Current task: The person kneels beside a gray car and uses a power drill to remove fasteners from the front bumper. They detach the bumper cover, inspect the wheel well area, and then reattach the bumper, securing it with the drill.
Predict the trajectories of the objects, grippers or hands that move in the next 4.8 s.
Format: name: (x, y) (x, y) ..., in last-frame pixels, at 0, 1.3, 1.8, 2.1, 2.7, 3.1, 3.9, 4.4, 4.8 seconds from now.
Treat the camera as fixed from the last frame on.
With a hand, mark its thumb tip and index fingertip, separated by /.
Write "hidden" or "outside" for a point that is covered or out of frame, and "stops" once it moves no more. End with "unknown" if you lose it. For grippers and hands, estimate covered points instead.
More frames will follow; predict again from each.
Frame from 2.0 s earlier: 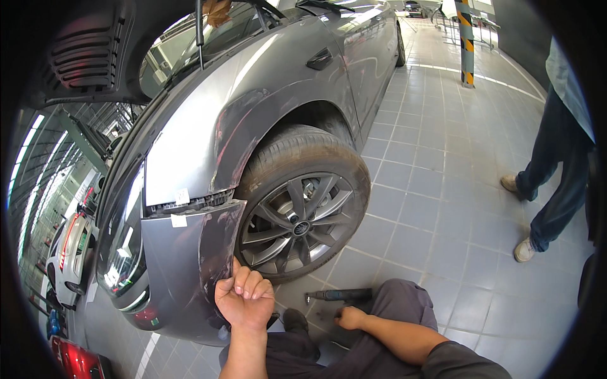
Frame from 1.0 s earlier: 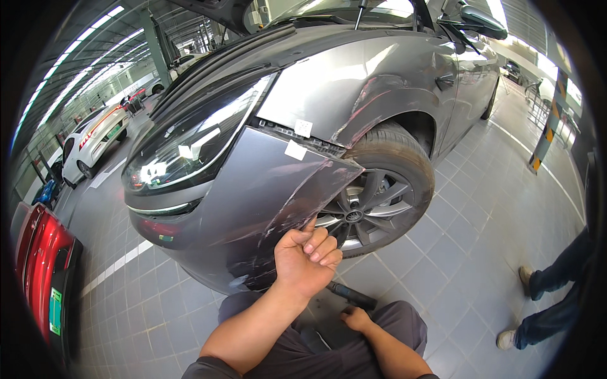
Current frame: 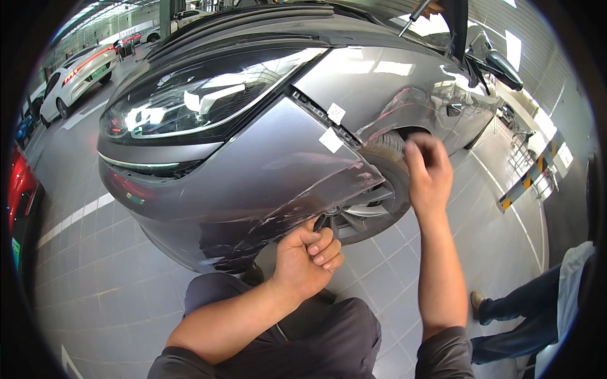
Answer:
gray front bumper cover: (254, 189) (244, 189) (248, 188) (248, 188) (237, 187) (227, 189) (236, 180) (232, 161) (194, 178)
left hand: (317, 234)/(321, 210) (312, 239)/(316, 210) (312, 239)/(315, 214) (312, 237)/(315, 214) (320, 226)/(320, 205) (317, 226)/(321, 199) (364, 312)/(380, 313) (388, 325)/(388, 340) (376, 316)/(379, 323)
right hand: (408, 145)/(411, 142) (338, 120)/(341, 110) (342, 115)/(345, 114) (341, 115)/(347, 114) (346, 113)/(349, 111) (345, 110)/(348, 109) (354, 180)/(322, 180) (303, 217)/(275, 211) (275, 282)/(267, 239)

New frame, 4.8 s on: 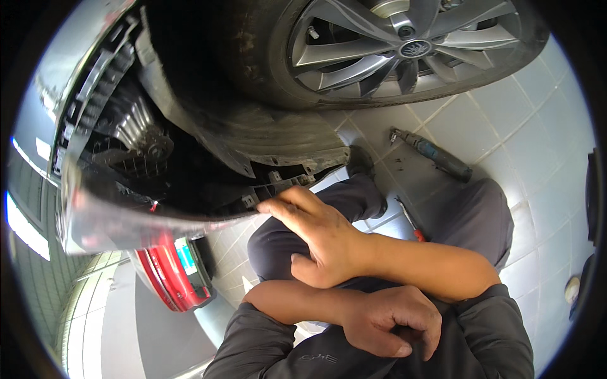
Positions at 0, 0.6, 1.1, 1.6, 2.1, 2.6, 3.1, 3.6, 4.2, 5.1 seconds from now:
gray front bumper cover: (156, 208) (150, 259) (170, 287) (175, 287) (175, 285) (175, 286) (169, 278) (168, 278) (170, 274) (177, 283)
left hand: (405, 357)/(417, 356) (93, 318)/(76, 290) (117, 312)/(89, 296) (130, 342)/(104, 320) (139, 369)/(115, 324) (145, 378)/(110, 326) (131, 317)/(112, 304) (99, 287)/(88, 289) (114, 340)/(104, 302) (104, 337)/(108, 306)
right hand: (300, 255)/(266, 207) (297, 268)/(265, 222) (299, 275)/(264, 230) (310, 228)/(283, 202) (285, 228)/(250, 196) (315, 207)/(301, 184) (361, 182)/(358, 171) (373, 176)/(370, 177) (352, 185)/(347, 176) (251, 141)/(248, 129)

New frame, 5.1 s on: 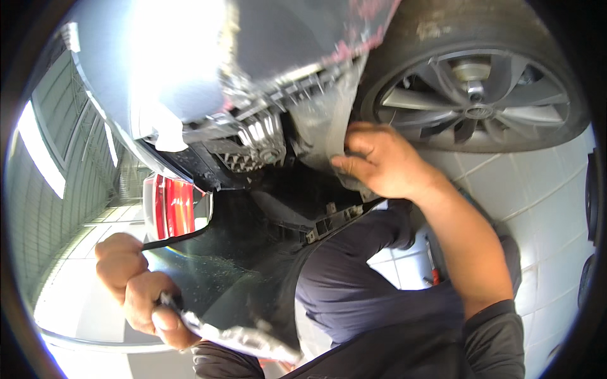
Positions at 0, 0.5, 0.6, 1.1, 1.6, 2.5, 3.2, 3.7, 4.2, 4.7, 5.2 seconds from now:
gray front bumper cover: (237, 270) (243, 228) (235, 232) (235, 232) (223, 251) (231, 235) (215, 193) (224, 193) (220, 192) (250, 190) (265, 182)
left hand: (176, 318)/(169, 282) (185, 153)/(174, 162) (174, 149)/(162, 151) (164, 154)/(162, 156) (155, 179)/(153, 180) (162, 148)/(155, 150) (306, 212)/(285, 213) (314, 205)/(292, 203) (312, 229)/(290, 233) (325, 247)/(310, 237) (325, 248)/(312, 242)

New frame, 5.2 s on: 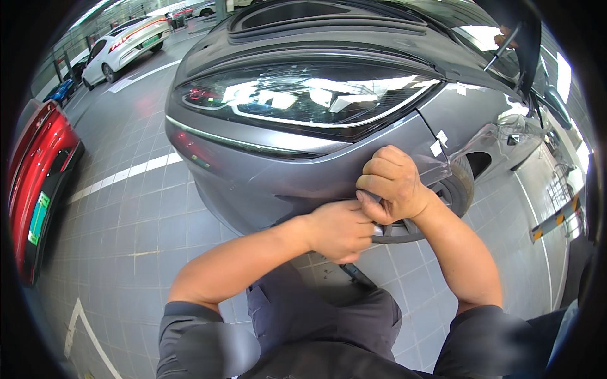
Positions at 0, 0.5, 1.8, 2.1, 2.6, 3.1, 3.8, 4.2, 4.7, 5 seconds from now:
gray front bumper cover: (313, 185) (308, 174) (341, 163) (364, 165) (384, 162) (395, 168) (369, 161) (373, 160) (378, 162) (370, 164)
left hand: (358, 248)/(354, 240) (341, 232)/(335, 227) (359, 231)/(356, 229) (365, 232)/(362, 230) (363, 229)/(363, 228) (360, 229)/(362, 226) stops
right hand: (367, 193)/(368, 186) (372, 195)/(373, 187) (416, 254)/(429, 253) (408, 178)/(421, 182) (448, 181)/(445, 191) (476, 202)/(464, 200) (431, 164)/(422, 175) (432, 165)/(424, 179) (436, 168)/(424, 172) (435, 176)/(423, 170)

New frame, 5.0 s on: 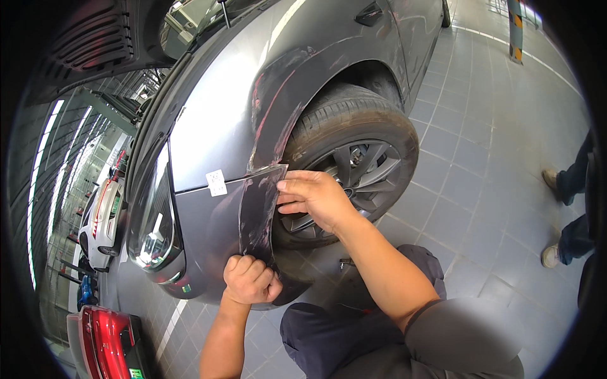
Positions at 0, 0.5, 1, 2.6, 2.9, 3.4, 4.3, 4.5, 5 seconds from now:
gray front bumper cover: (213, 242) (212, 239) (222, 248) (236, 250) (238, 250) (245, 244) (245, 240) (240, 238) (230, 244)
left hand: (271, 275)/(266, 276) (273, 274)/(267, 276) (303, 273)/(295, 278) (311, 187)/(303, 174) (303, 189)/(304, 177) (308, 191)/(311, 178) (296, 186)/(305, 191) (298, 193)/(303, 196) (283, 188)/(300, 196)
right hand: (281, 181)/(273, 183) (270, 189)/(267, 187) (279, 185)/(274, 182) (282, 167)/(275, 171) (279, 164)/(272, 169) (283, 165)/(275, 170) (315, 206)/(332, 218) (311, 171)/(318, 185) (348, 209)/(342, 216)

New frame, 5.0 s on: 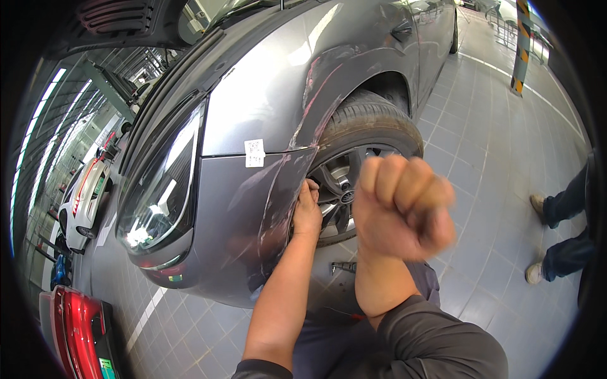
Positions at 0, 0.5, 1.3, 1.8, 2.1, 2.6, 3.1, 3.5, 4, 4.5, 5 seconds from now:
gray front bumper cover: (232, 232) (234, 230) (264, 235) (246, 242) (227, 250) (226, 235) stops
left hand: (301, 178)/(315, 189) (307, 177)/(321, 190) (331, 173)/(328, 168) (305, 175)/(320, 182) (338, 234)/(339, 244) (163, 144)/(158, 148) (154, 100)/(152, 113) (153, 102)/(151, 118) (152, 103)/(150, 112) (133, 99)/(137, 106) (152, 94)/(160, 106)
right hand: (418, 185)/(399, 197) (362, 122)/(358, 147) (185, 163)/(221, 176) (166, 198)/(186, 197) (207, 245)/(224, 241) (345, 288)/(350, 285) (339, 293)/(339, 290) (334, 295)/(335, 291) (339, 296)/(340, 293) (343, 295)/(345, 290) (352, 292)/(356, 289)

